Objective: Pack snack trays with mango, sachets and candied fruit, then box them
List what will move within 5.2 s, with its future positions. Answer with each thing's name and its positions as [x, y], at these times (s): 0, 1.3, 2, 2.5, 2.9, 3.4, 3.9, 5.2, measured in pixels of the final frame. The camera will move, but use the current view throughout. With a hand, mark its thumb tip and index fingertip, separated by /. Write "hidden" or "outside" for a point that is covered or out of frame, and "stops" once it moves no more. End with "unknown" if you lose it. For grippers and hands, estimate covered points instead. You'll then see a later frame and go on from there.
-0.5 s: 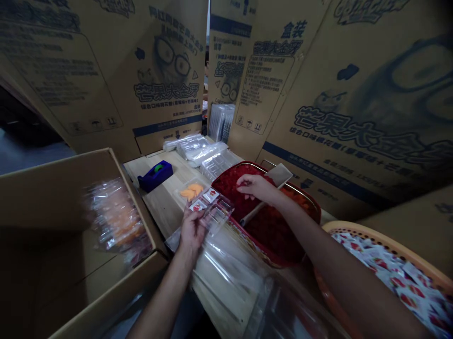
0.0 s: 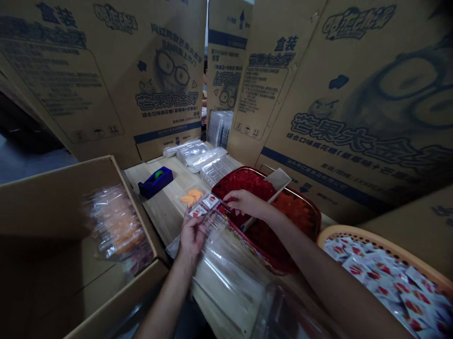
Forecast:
clear snack tray with mango and sachets: [203, 207] [204, 208] [197, 204] [196, 206] [197, 208] [206, 232] [213, 286] outside
clear plastic tray lid: [290, 316] [290, 316] [290, 316] [290, 316] [290, 316] [290, 316] outside outside
red candied fruit piece: [224, 202] [221, 209] [216, 203] [216, 204] [216, 207] hidden hidden hidden
red candied fruit piece: hidden hidden hidden hidden [237, 197] [223, 250] [224, 322] outside
left hand: [204, 218]/[194, 202] [200, 216]/[191, 201] [196, 213]/[185, 203] [196, 215]/[186, 203] [196, 216]/[186, 207] [202, 243]/[194, 220] [201, 303]/[200, 259] outside/[227, 328]
right hand: [229, 205]/[223, 204] [241, 200]/[237, 201] [241, 202]/[236, 203] [233, 209]/[230, 209] [238, 199]/[237, 198] [228, 237]/[223, 240] [296, 299]/[292, 283] [216, 267]/[223, 262]

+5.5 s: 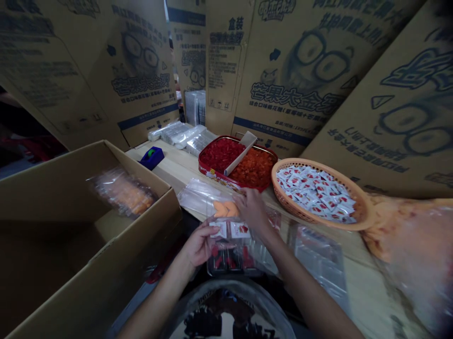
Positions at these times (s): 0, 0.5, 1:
clear snack tray with mango and sachets: [231, 235] [254, 239] [295, 243]
clear plastic tray lid: [232, 237] [249, 239] [282, 243]
red candied fruit piece: [232, 259] [252, 266] [290, 265]
left hand: [219, 231]/[221, 215] [235, 211]/[242, 211] [230, 217]/[235, 206]
right hand: [234, 196]/[238, 192] [266, 221]/[262, 221] [308, 228]/[307, 224]

